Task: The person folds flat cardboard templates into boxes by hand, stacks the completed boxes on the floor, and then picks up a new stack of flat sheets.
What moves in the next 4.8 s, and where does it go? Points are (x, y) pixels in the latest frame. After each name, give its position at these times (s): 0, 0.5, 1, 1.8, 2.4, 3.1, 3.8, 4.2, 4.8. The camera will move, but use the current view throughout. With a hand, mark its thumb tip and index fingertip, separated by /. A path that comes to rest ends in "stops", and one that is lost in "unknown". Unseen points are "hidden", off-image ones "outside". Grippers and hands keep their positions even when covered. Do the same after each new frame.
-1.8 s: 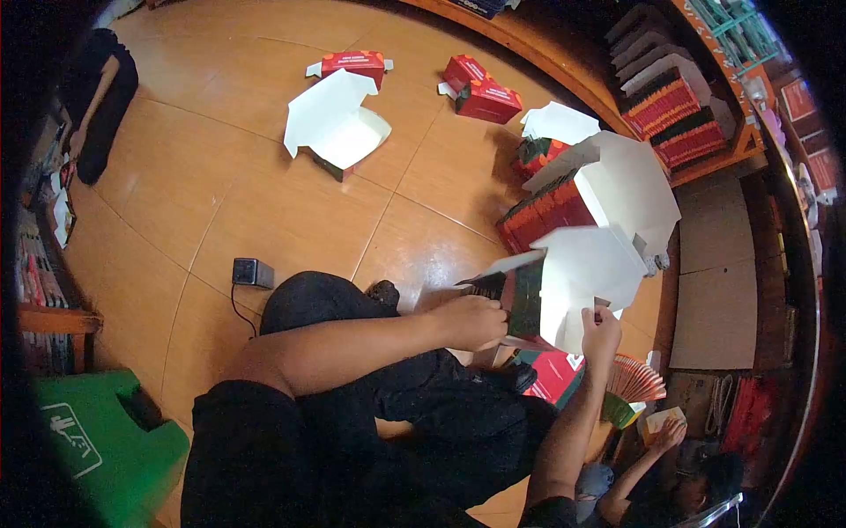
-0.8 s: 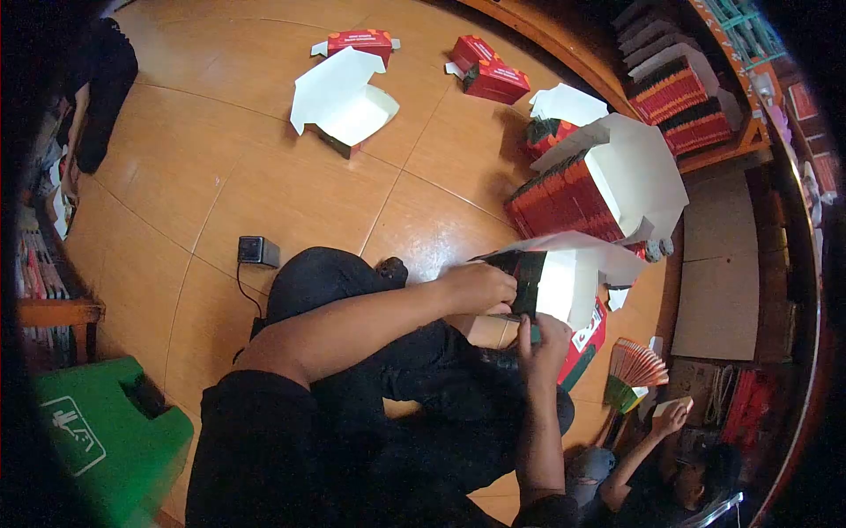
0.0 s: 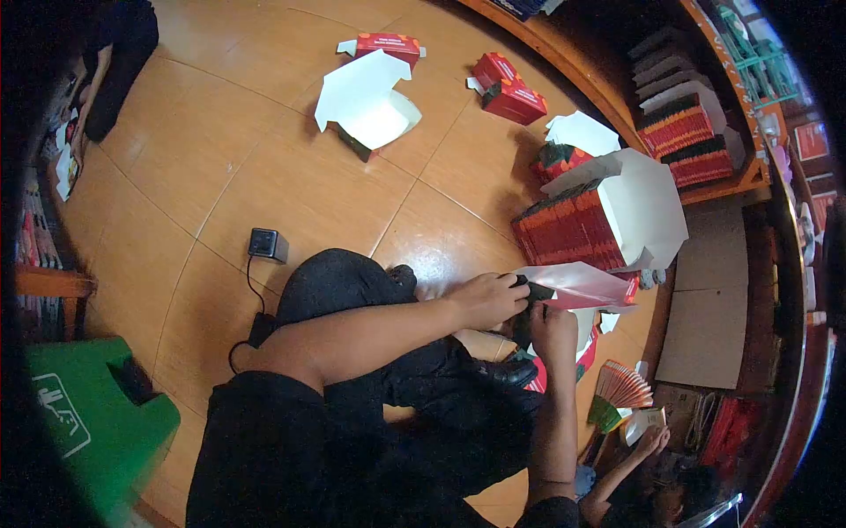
short stack of nested red and green boxes: (531, 310) (534, 310) (538, 312) (525, 307) (567, 325) (555, 351) (533, 342) (539, 325) (539, 361)
red and green cardboard box: (368, 108) (368, 108) (368, 108) (368, 108) (549, 89) (566, 348) (548, 330) (559, 318) (551, 318)
left hand: (503, 320)/(514, 306) (503, 325)/(516, 302) (506, 323)/(519, 298) (452, 151)/(442, 151) (528, 168)/(531, 170) (497, 436)/(511, 434) outside (541, 402)/(551, 375) (556, 308)/(537, 278)
right hand: (536, 303)/(542, 312) (532, 302)/(539, 313) (526, 307)/(529, 311) (604, 317)/(606, 313) (620, 335)/(612, 325) (584, 360)/(586, 318) (592, 345)/(588, 315) (608, 337)/(595, 312) (585, 343)/(577, 317)

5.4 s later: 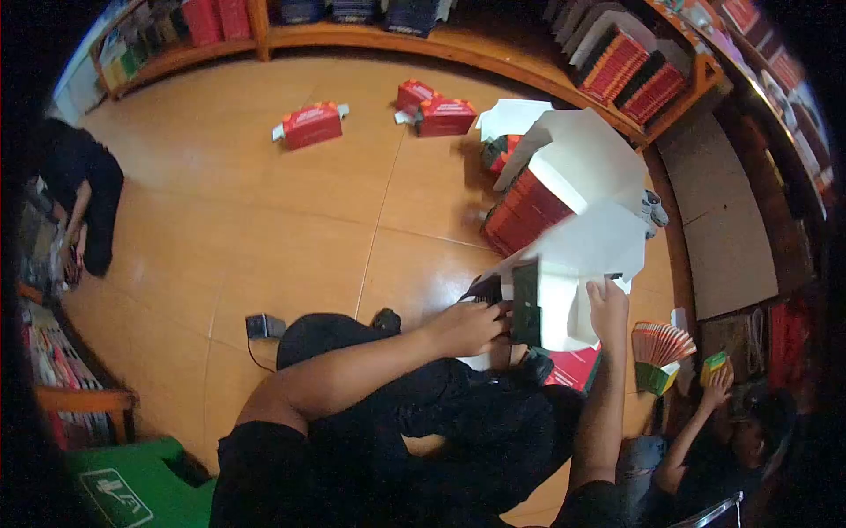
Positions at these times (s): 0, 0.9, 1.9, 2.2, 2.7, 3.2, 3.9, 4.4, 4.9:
short stack of nested red and green boxes: (494, 306) (489, 308) (503, 308) (503, 310) (509, 311) (512, 308) (492, 306) (514, 267) (514, 267)
red and green cardboard box: (562, 284) (542, 288) (545, 292) (544, 291) (544, 296) (556, 294) (536, 311) (517, 264) (517, 264)
red and green cardboard box: (311, 125) (311, 125) (311, 125) (311, 125) (311, 125) (311, 125) (314, 123) (421, 133) (571, 254)
left hand: (495, 342)/(500, 326) (503, 337)/(501, 327) (499, 339)/(498, 314) (500, 342)/(499, 310) (506, 327)/(500, 299) (417, 196)/(415, 207) (323, 131)/(311, 121) (403, 218)/(417, 206) (482, 326)/(491, 315)
right hand: (593, 286)/(598, 284) (534, 331)/(544, 320) (517, 313)/(528, 323) (513, 313)/(523, 322) (563, 293)/(569, 289) (616, 305)/(600, 300) (578, 302)/(578, 299) (557, 310)/(600, 293) (558, 320)/(553, 308)

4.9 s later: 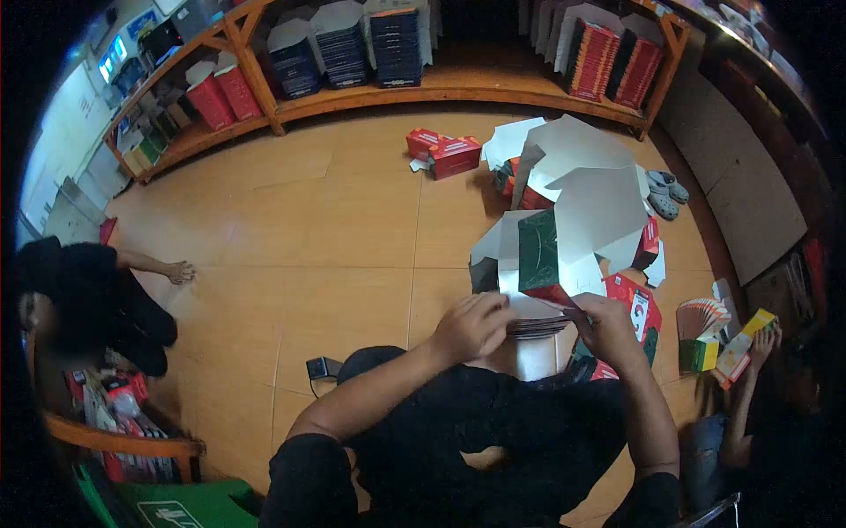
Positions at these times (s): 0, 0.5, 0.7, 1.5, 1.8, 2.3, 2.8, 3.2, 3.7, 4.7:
short stack of nested red and green boxes: (502, 277) (495, 297) (491, 296) (503, 317) (514, 312) (524, 308) (529, 301) (529, 301) (525, 289) (524, 282)
tall stack of nested red boxes: (568, 172) (568, 172) (568, 172) (568, 172) (568, 172) (568, 172) (563, 196) (513, 197) (374, 202) (370, 214)
red and green cardboard box: (568, 251) (549, 270) (549, 272) (551, 287) (554, 286) (552, 290) (553, 294) (559, 304) (560, 299) (561, 287)
red and green cardboard box: hidden hidden hidden hidden hidden hidden hidden (608, 169) (608, 169) (554, 87)
left hand: (505, 331)/(510, 319) (509, 323)/(508, 315) (512, 324)/(511, 316) (513, 337)/(513, 320) (515, 340)/(511, 317) (518, 327)/(511, 310) (529, 325)/(498, 301) (534, 338)/(503, 307) (535, 328)/(504, 300) (528, 341)/(531, 335)
right hand: (572, 313)/(565, 303) (573, 309)/(571, 305) (552, 320)/(556, 307) (528, 310)/(538, 314) (524, 311)/(535, 316) (586, 291)/(600, 281) (612, 210)/(609, 229) (542, 219)/(543, 238) (406, 200)/(413, 217) (568, 139)/(563, 132)

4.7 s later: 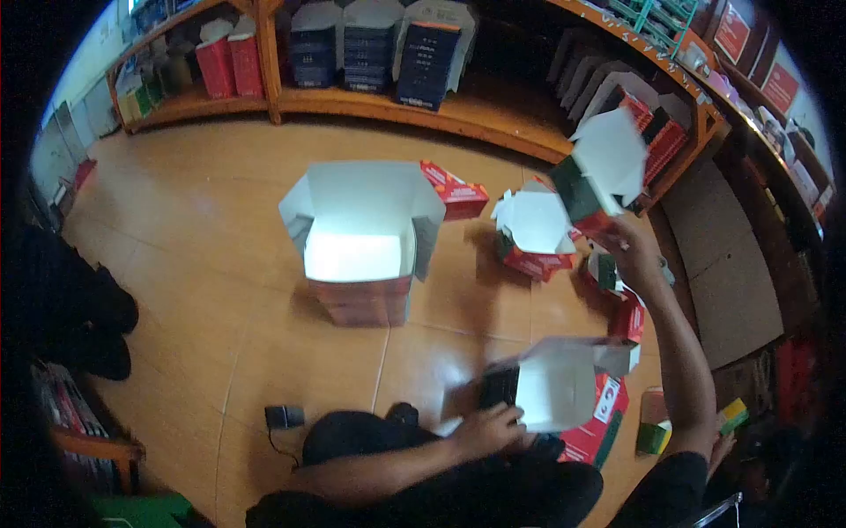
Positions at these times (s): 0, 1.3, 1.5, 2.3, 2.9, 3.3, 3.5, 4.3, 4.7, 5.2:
short stack of nested red and green boxes: (529, 389) (504, 400) (502, 404) (523, 405) (533, 406) (526, 404) (517, 391) (516, 339) (516, 332) (508, 341)
red and green cardboard box: (601, 172) (571, 371) (568, 378) (570, 376) (563, 379) (552, 362) (538, 346) (519, 328) stops
red and green cardboard box: (628, 321) (628, 321) (628, 321) (628, 321) (628, 321) (628, 321) (628, 321) (628, 321) (619, 320) (652, 331)
left hand: (513, 435)/(517, 429) (513, 428)/(514, 419) (513, 435)/(514, 427) (509, 431)/(515, 406) (527, 409)/(509, 403) (519, 383)/(499, 387) (505, 356)/(486, 355) (489, 346)/(471, 339) (490, 340)/(473, 336) (474, 359)/(484, 347)
right hand: (608, 241)/(604, 231) (535, 434)/(544, 427) (531, 436)/(539, 431) (524, 409)/(535, 412) (597, 386)/(594, 387) (592, 379)/(590, 379) (582, 364)/(581, 366) (632, 324)/(640, 325) (629, 322)/(631, 330) (627, 387)/(632, 380)

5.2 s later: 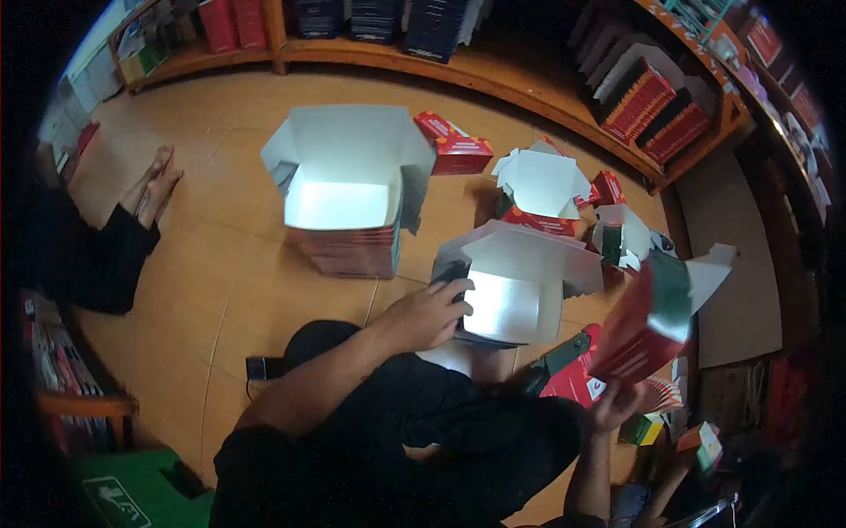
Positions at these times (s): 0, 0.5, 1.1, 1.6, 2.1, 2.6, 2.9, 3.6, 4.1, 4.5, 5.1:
short stack of nested red and green boxes: (492, 306) (459, 304) (455, 305) (477, 310) (479, 311) (498, 307) (508, 299) (512, 301) (468, 300) (458, 301) (461, 311)
red and green cardboard box: (650, 317) (531, 285) (526, 286) (529, 287) (524, 295) (529, 295) (530, 295) (530, 297) hidden hidden hidden
red and green cardboard box: (621, 238) (621, 238) (621, 238) (621, 238) (621, 238) (621, 238) (621, 238) (629, 231) (566, 281) (540, 280) (528, 288)
left hand: (454, 322)/(465, 310) (468, 340)/(466, 329) (472, 348)/(474, 337) (473, 346)/(474, 321) (476, 346)/(474, 306) (482, 332)/(485, 293) (482, 328)/(485, 290) (481, 323)/(483, 299) (483, 349)/(491, 333) (481, 344)/(477, 331) (482, 346)/(477, 330)
right hand: (616, 374)/(623, 367) (558, 337)/(551, 327) (496, 343)/(508, 345) (490, 314)/(503, 316) (482, 315)/(495, 322) (570, 291)/(573, 288) (622, 257)/(622, 260) (645, 253)/(638, 254) (584, 350)/(582, 344) (568, 334)/(569, 314) (495, 344)/(506, 339)

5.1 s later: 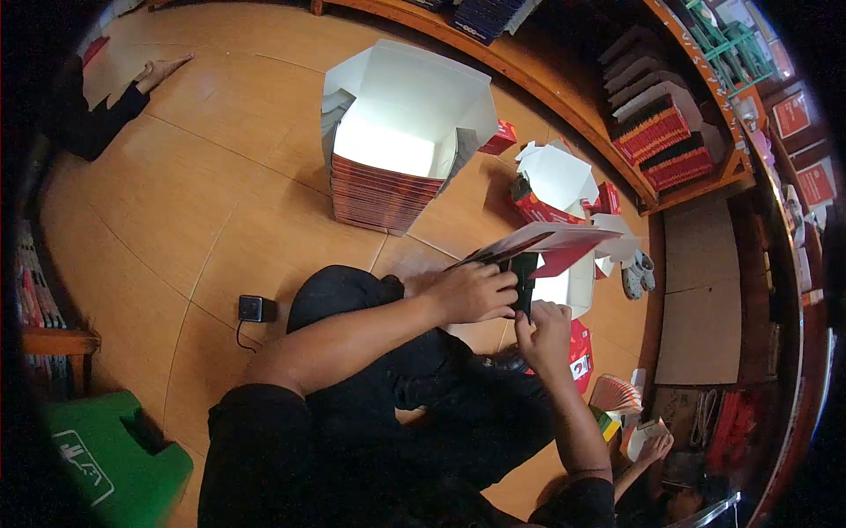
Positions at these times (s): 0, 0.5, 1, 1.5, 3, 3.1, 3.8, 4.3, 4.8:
short stack of nested red and green boxes: (492, 277) (504, 274) (532, 267) (532, 276) (491, 271) (489, 272) (502, 269) (511, 269) (512, 271)
red and green cardboard box: (613, 246) (613, 246) (613, 246) (610, 243) (561, 266) (558, 265) (561, 262) (559, 260) (550, 259)
left hand: (507, 313)/(504, 298) (507, 309)/(509, 271) (514, 306)/(521, 288) (508, 305)/(515, 283) (506, 311)/(508, 302) (505, 313)/(508, 303) (512, 305)/(507, 269) (514, 285)/(504, 262) (515, 247)/(497, 266)
right hand: (518, 313)/(528, 310) (516, 276)/(522, 284) (605, 268)/(597, 271) (584, 259)/(590, 255) (532, 315)/(543, 310) (531, 310)/(541, 312) (532, 259)/(537, 259) (585, 242)/(589, 243) (585, 264)/(580, 280)

